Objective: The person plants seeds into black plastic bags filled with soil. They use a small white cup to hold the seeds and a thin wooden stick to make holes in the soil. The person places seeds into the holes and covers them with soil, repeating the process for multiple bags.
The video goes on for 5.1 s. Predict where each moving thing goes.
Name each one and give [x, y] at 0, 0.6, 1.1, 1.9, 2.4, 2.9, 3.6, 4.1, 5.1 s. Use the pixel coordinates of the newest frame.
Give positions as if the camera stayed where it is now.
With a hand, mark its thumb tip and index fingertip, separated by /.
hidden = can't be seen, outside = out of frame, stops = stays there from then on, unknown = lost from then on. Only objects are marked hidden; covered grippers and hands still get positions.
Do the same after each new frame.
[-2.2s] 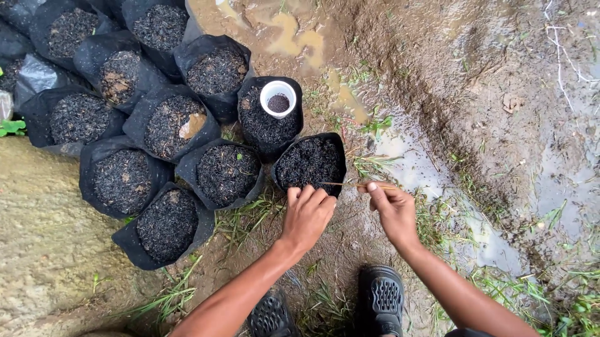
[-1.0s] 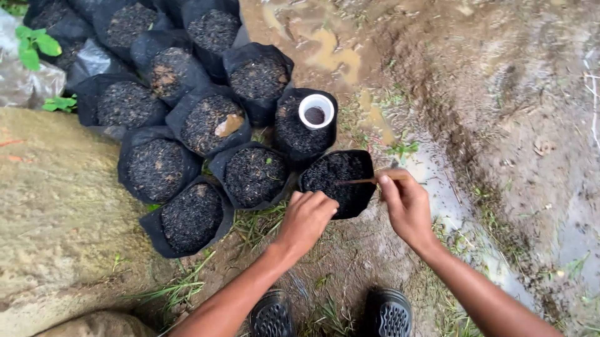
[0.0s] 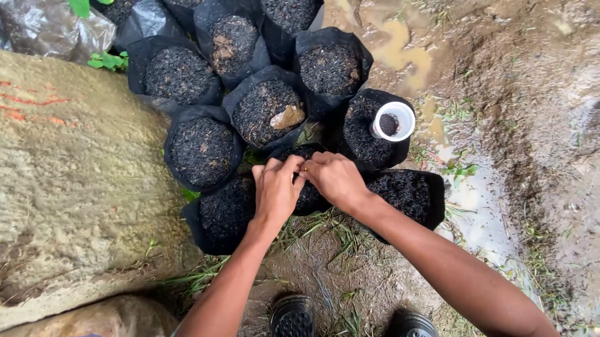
small white seed cup: [394, 122] [394, 122] [398, 120] [399, 234] [406, 265] [403, 264] [399, 221] [357, 219] [356, 220]
left hand: [303, 177]/[303, 167] [349, 149]/[363, 127] [391, 139]/[403, 94] [402, 255]/[397, 212] [410, 278]/[411, 242] [402, 278]/[404, 238] [404, 243]/[403, 201] [368, 238]/[360, 205] [364, 238]/[357, 202]
right hand: [304, 173]/[306, 168] [384, 145]/[385, 141] [411, 122]/[411, 113] [439, 230]/[434, 212] [417, 267]/[417, 273] [410, 269]/[400, 260] [436, 225]/[440, 219] [462, 204]/[465, 202] [415, 193]/[413, 196]

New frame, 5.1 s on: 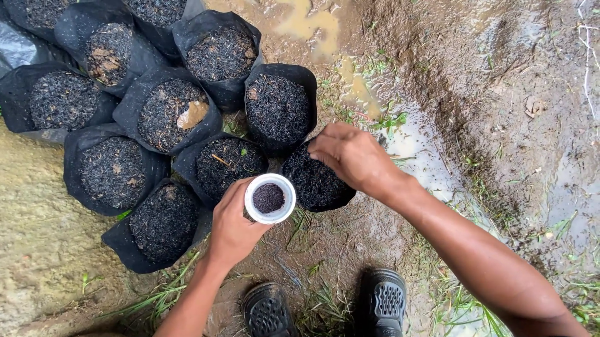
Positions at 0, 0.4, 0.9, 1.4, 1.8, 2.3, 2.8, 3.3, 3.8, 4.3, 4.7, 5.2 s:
small white seed cup: [270, 198] [272, 198] [272, 198] [273, 199] [274, 199] [281, 198] [282, 202] [276, 205] [269, 197] [269, 200] [266, 201] [271, 202]
right hand: [316, 157]/[316, 160] [347, 146]/[348, 148] [339, 182]/[337, 187] [352, 161]/[350, 165] [338, 166]/[339, 170] [340, 164]/[347, 166] [281, 204]/[281, 204] [281, 204]/[280, 200] [300, 171]/[299, 174] [335, 167]/[332, 170] [328, 152]/[329, 156] [364, 150]/[367, 148]

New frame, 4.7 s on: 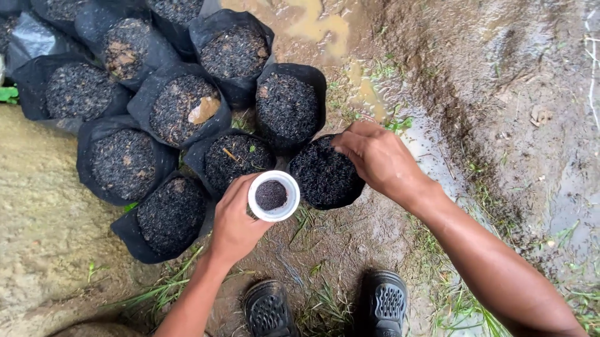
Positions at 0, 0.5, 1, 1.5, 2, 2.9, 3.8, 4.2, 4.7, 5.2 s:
right hand: [337, 150]/[338, 154] [372, 149]/[375, 147] [349, 198]/[352, 209] [330, 151]/[337, 162] [319, 181]/[321, 188] [350, 148]/[352, 153] [371, 174]/[375, 178] [377, 150]/[380, 155] [351, 156]/[354, 156] [341, 175]/[344, 174]

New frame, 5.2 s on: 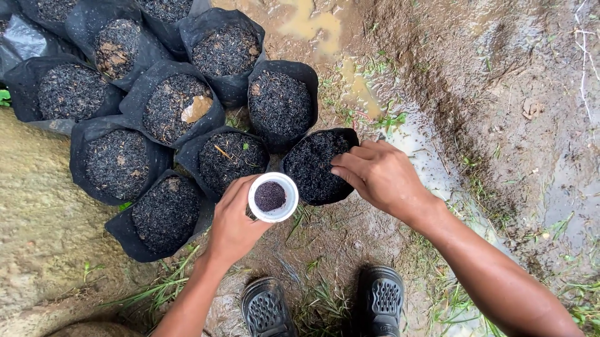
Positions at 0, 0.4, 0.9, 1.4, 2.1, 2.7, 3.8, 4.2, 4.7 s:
small white seed cup: [273, 197] [275, 196] [275, 196] [287, 162] [286, 99] [282, 91] stops
thin wooden stick: [222, 152] [222, 152] [222, 152] [222, 152] [222, 152] hidden [299, 125] [372, 136] [359, 140]
left hand: [280, 212]/[266, 180] [283, 210]/[269, 179] [284, 210]/[269, 178] [290, 181]/[273, 141] [281, 109]/[269, 71] [262, 108]/[253, 67] [278, 140]/[285, 127] [306, 157]/[313, 145] [281, 159]/[301, 143]
right hand: [332, 169]/[335, 168] [354, 157]/[353, 162] [339, 157]/[350, 161] [294, 186]/[290, 129] [293, 108]/[291, 71] [282, 94]/[281, 66] [294, 125]/[283, 121] [382, 137]/[373, 134] [375, 137]/[366, 139]

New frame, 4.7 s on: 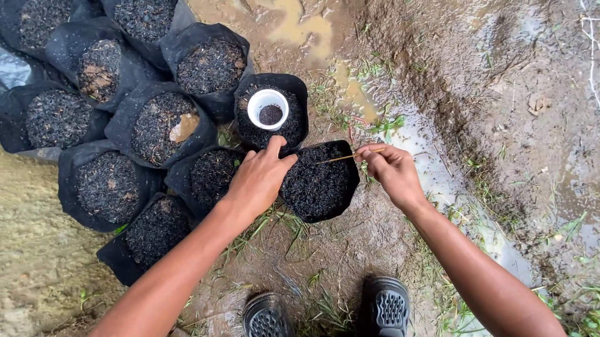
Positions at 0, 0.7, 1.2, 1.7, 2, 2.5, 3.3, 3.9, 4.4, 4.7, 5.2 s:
thin wooden stick: [351, 156] [336, 158] [322, 169] [326, 185] [326, 192] [346, 199] [364, 182] [373, 176] [358, 177] [346, 177] [358, 163]
left hand: [270, 179]/[291, 160] [268, 186]/[287, 158] [271, 207]/[282, 204] [279, 213]/[287, 214] [280, 216]/[285, 220] [296, 224]/[302, 229] [338, 223]/[350, 213] [323, 230]/[335, 222] [305, 227]/[315, 225] [289, 220]/[297, 219] [291, 217]/[297, 218]
right hand: [366, 153]/[358, 154] [349, 157]/[341, 152] [336, 169]/[327, 165] [333, 188]/[327, 183] [341, 192]/[333, 187] [359, 199]/[350, 197] [372, 176]/[367, 174] [390, 171]/[381, 171] [375, 170]/[367, 170] [359, 173]/[351, 171] [372, 163]/[365, 161]

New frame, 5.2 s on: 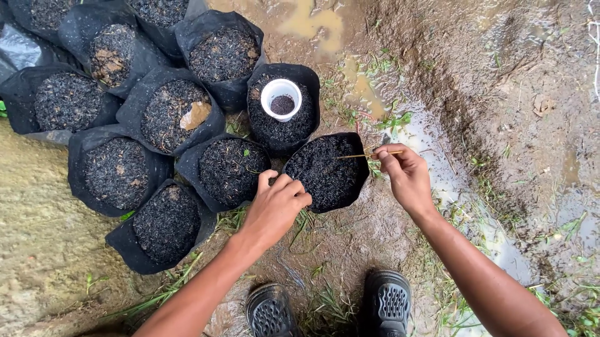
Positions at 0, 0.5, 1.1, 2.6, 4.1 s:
thin wooden stick: [369, 154] [375, 149] [382, 163] [371, 174] [350, 167]
left hand: [300, 206]/[306, 208] [331, 214]/[333, 202] [355, 207]/[365, 194] [311, 217]/[321, 215] [318, 188]/[318, 178]
right hand: [383, 155]/[376, 153] [392, 150]/[385, 147] [403, 168]/[395, 167] [384, 175]/[375, 174] [353, 167]/[348, 167]

